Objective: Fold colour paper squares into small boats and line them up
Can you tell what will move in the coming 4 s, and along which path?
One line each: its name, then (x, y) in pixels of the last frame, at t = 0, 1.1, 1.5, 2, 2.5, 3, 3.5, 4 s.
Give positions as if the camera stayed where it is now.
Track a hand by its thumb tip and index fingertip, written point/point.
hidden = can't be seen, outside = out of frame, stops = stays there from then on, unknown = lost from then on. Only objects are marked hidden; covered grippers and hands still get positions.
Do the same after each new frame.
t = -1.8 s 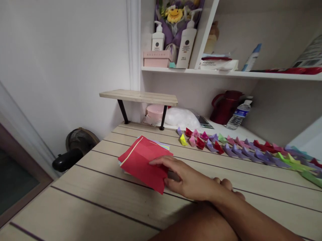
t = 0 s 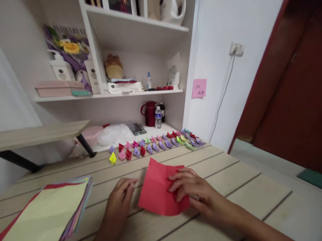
red paper square: (164, 187) outside outside outside outside outside outside outside
left hand: (133, 185)/(138, 183) outside/(158, 235) outside outside outside/(135, 233) outside/(121, 231) outside outside
right hand: (182, 200)/(177, 203) outside outside outside/(188, 221) outside/(183, 240) (179, 230)/(168, 206) outside/(167, 223) outside

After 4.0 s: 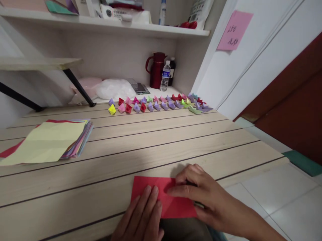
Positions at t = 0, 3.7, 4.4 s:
red paper square: (164, 197) (170, 190) (162, 189)
right hand: (184, 205)/(167, 196) (180, 207)/(157, 175) (166, 187)/(170, 180)

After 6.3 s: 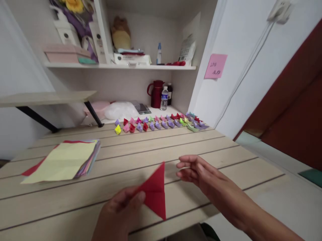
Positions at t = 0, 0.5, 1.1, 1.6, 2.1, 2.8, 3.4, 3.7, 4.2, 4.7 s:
red paper square: (154, 191) (148, 140) (151, 143) (145, 141) (148, 141) stops
left hand: (146, 192)/(146, 190) (145, 141)/(143, 141) (145, 139)/(147, 141) (141, 138)/(147, 140) (145, 139)/(148, 139) (146, 140)/(148, 143) (145, 139)/(150, 140) stops
right hand: (196, 165)/(182, 161) (144, 138)/(145, 140) (147, 140)/(147, 142) (159, 127)/(150, 137) (155, 131)/(150, 128) (155, 133)/(151, 130) (151, 140)/(149, 128) (151, 140)/(148, 130) (151, 140)/(147, 131) (150, 140)/(147, 134)

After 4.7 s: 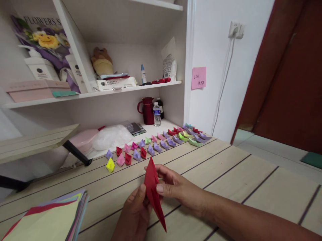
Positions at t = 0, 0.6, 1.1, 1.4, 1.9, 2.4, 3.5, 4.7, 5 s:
red paper square: (153, 191) (154, 191) (154, 192) (155, 190) (163, 190) (166, 213) outside outside outside
left hand: (147, 184)/(155, 178) (146, 182)/(157, 194) (147, 182)/(159, 189) (147, 181)/(156, 180) (153, 187)/(154, 200) (163, 200)/(161, 218) outside outside outside
right hand: (157, 192)/(150, 177) (159, 189)/(150, 177) (158, 192)/(147, 175) (158, 193)/(147, 172) (161, 197)/(155, 184) (162, 215)/(161, 211) outside outside outside

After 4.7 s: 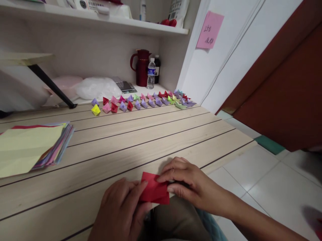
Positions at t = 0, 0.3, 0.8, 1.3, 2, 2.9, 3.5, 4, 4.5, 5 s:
red paper square: (154, 189) (155, 194) (154, 195) (157, 195) (156, 198) stops
left hand: (150, 206)/(148, 183) (144, 199)/(149, 183) (141, 203)/(145, 190) (146, 210)/(148, 194) (160, 214)/(148, 197) (161, 212)/(147, 196) (153, 205)/(146, 194) (156, 206)/(146, 196) (153, 206)/(147, 200) (143, 200)/(140, 203)
right hand: (168, 191)/(157, 185) (171, 212)/(157, 185) (167, 190)/(157, 185) (169, 206)/(157, 189) (167, 199)/(158, 191) (169, 203)/(158, 191) (170, 206)/(158, 191) (171, 221)/(156, 192) (161, 192)/(157, 187) (159, 185)/(159, 184)

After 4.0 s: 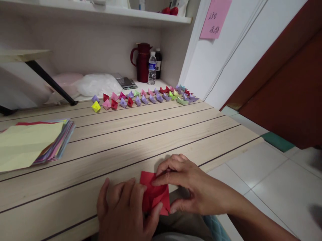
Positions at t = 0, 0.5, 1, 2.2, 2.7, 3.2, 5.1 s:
red paper square: (155, 193) (153, 194) (153, 194) (148, 182) (149, 183) (148, 182) (172, 197)
left hand: (153, 201)/(144, 191) (151, 202)/(144, 195) (141, 196)/(137, 198) unknown
right hand: (168, 217)/(153, 188) (159, 188)/(155, 183) (156, 181)/(156, 180) (154, 172)/(146, 161) (170, 176)/(156, 164) (156, 214)/(147, 180) (166, 197)/(166, 193)

